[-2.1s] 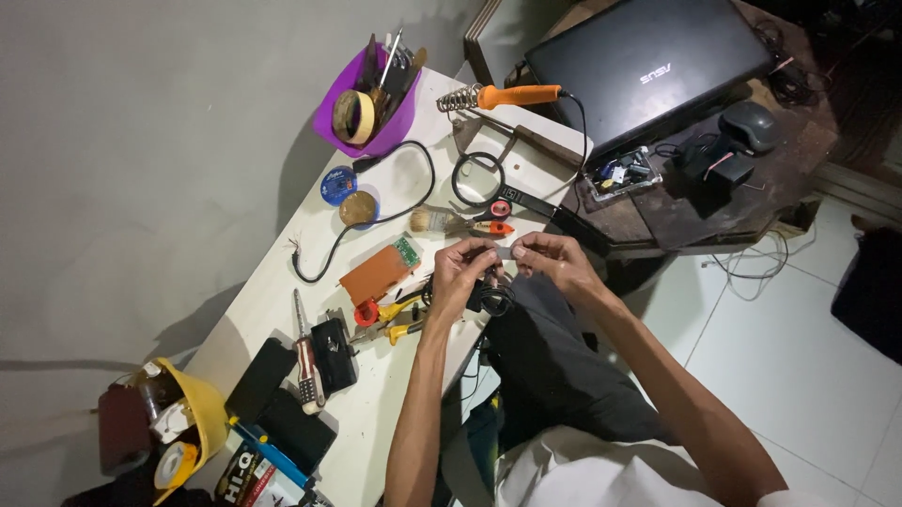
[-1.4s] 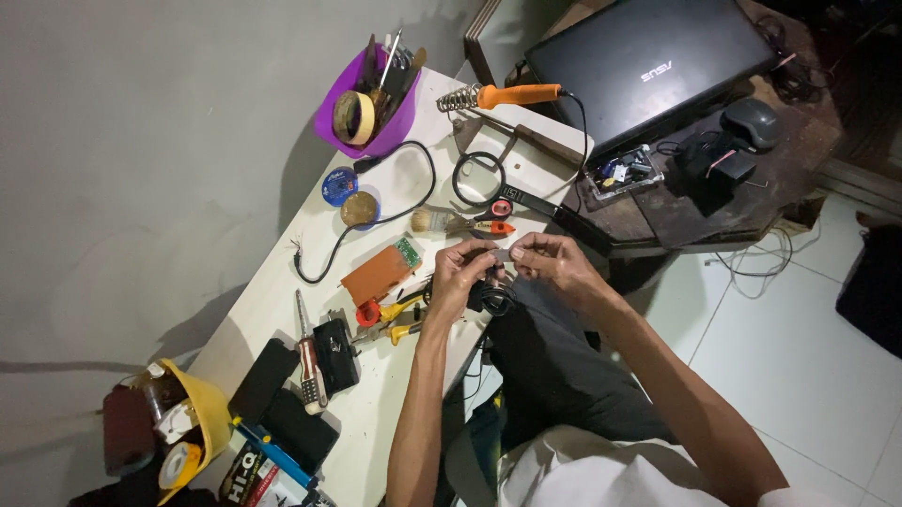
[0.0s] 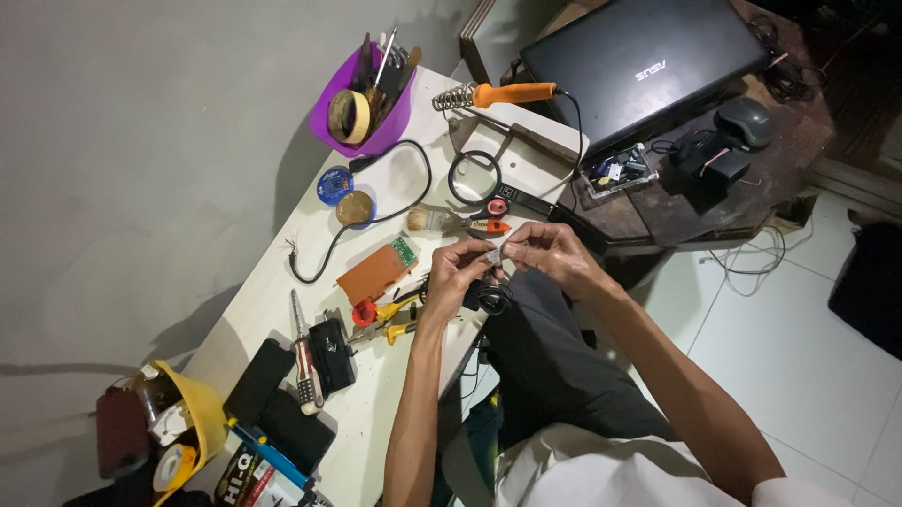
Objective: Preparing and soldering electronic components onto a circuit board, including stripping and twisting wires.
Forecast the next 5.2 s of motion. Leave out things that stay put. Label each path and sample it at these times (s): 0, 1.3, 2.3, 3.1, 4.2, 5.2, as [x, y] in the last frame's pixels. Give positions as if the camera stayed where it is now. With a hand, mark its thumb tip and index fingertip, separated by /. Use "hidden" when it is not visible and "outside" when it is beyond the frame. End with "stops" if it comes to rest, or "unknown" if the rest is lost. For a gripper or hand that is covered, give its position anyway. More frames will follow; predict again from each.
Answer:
metal cutter blade: [498, 253] [503, 209] [492, 249] [488, 251] [486, 253] [480, 257]
coiled black cable with stripped end: [490, 297] [494, 302] [489, 310] [484, 314] [484, 318] [481, 321]
left hand: [502, 260]/[501, 249] [513, 262]/[515, 255] [509, 270]/[508, 262] [509, 277]/[506, 270] stops
right hand: [498, 246]/[498, 243] [513, 205]/[511, 197] [510, 261]/[515, 265] [505, 271]/[501, 250] [511, 274]/[515, 277] [503, 278]/[511, 281]

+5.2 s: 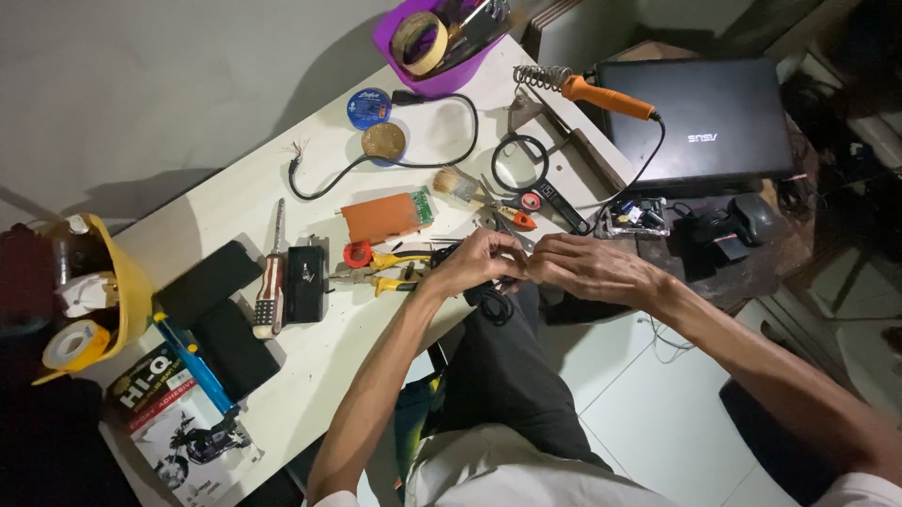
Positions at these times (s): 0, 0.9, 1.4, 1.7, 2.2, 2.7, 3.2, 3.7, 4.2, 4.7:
metal cutter blade: [523, 242] [526, 242] [511, 212] [522, 220] [540, 233] [557, 245] [552, 242] [549, 245] stops
coiled black cable with stripped end: [493, 304] [495, 303] [494, 299] [498, 299] [506, 294] [509, 294] [515, 283] stops
left hand: [530, 275]/[531, 271] [534, 274]/[530, 272] [534, 272]/[533, 268] [534, 261]/[537, 258] [532, 254]/[531, 245] [538, 253]/[535, 245] [531, 234]/[530, 231] [538, 239]/[536, 232] [546, 246]/[536, 234] [543, 246]/[534, 235]
right hand: [540, 271]/[543, 277] [543, 271]/[542, 273] [526, 240]/[518, 223] [526, 259]/[529, 245] [563, 261]/[560, 257] [573, 259]/[565, 258] [560, 258]/[556, 245] [557, 252]/[552, 249] [548, 257]/[542, 253] [548, 261]/[548, 254]

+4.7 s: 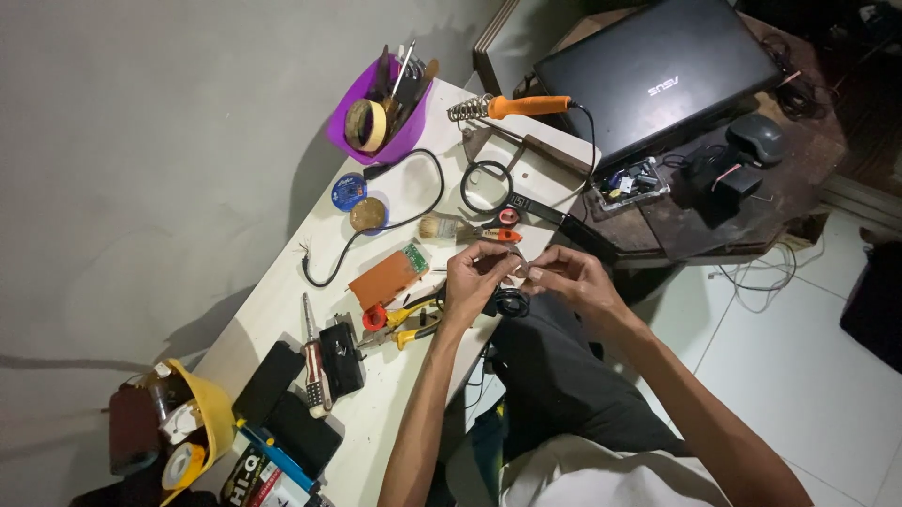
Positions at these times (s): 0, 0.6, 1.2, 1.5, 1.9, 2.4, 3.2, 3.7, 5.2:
metal cutter blade: [520, 262] [528, 255] [530, 251] [531, 252] [550, 256] [534, 238] [508, 245] [510, 247] [506, 257]
right hand: [526, 273]/[527, 265] [531, 277]/[541, 261] [537, 262]/[538, 252] [535, 265]/[534, 256] [545, 255]/[549, 254] [539, 257]/[539, 244] [515, 244]/[515, 243] [521, 244]/[518, 246] [524, 267]/[523, 269]

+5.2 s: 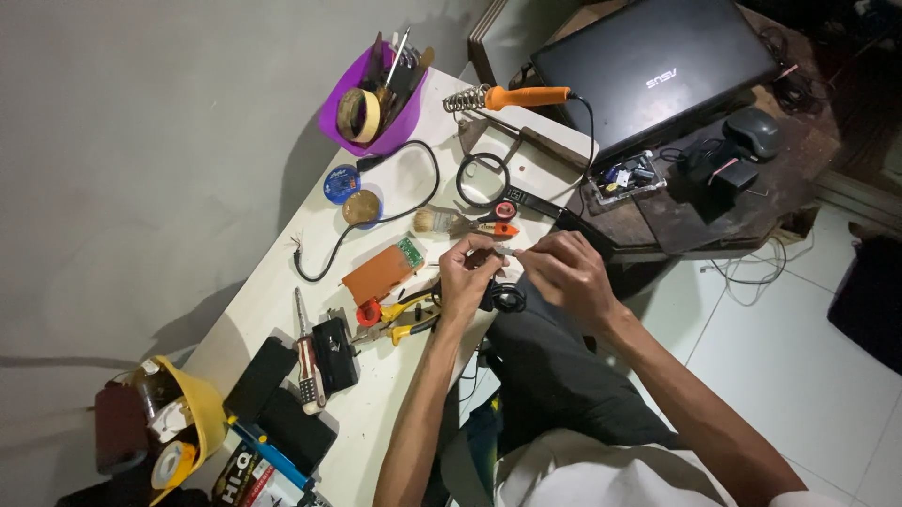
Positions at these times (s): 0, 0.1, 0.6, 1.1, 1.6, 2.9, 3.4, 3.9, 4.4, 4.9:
metal cutter blade: [505, 251] [505, 250] [505, 250] [503, 249] [500, 247] [487, 220] [489, 223] [488, 222] [494, 221] [486, 226]
left hand: [503, 258]/[498, 249] [501, 257]/[498, 250] [497, 259]/[497, 252] [498, 259]/[497, 253] [503, 256]/[501, 253] [509, 253]/[506, 245] [511, 258]/[506, 245] [516, 261]/[513, 257] [518, 271]/[517, 261] [519, 278]/[520, 267]
right hand: [523, 261]/[522, 264] [526, 260]/[522, 265] [521, 260]/[522, 262] [518, 265]/[523, 272] [515, 258]/[518, 268] [502, 224]/[495, 219] [507, 253]/[508, 251] [520, 254]/[524, 257] [527, 269]/[537, 267] [508, 289]/[525, 282]

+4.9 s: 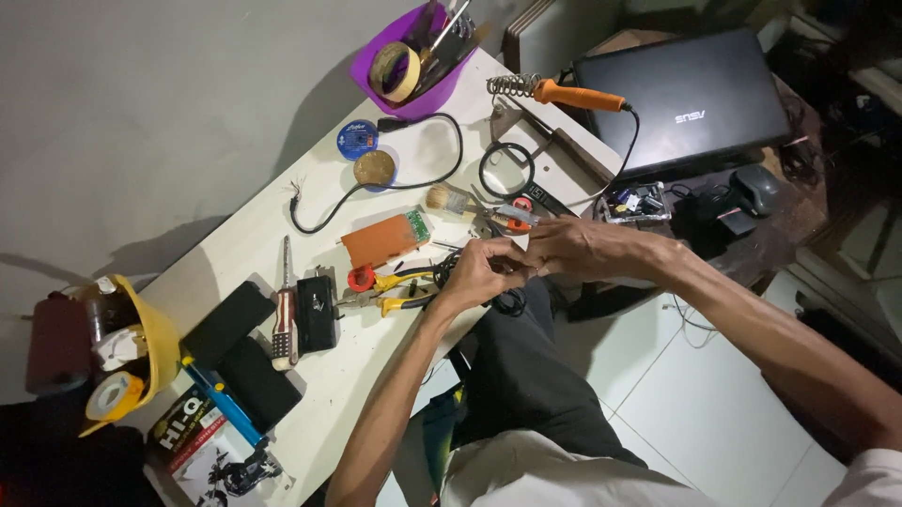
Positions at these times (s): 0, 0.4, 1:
right hand: [527, 281]/[542, 278] [540, 274]/[541, 273] [545, 270]/[546, 275]

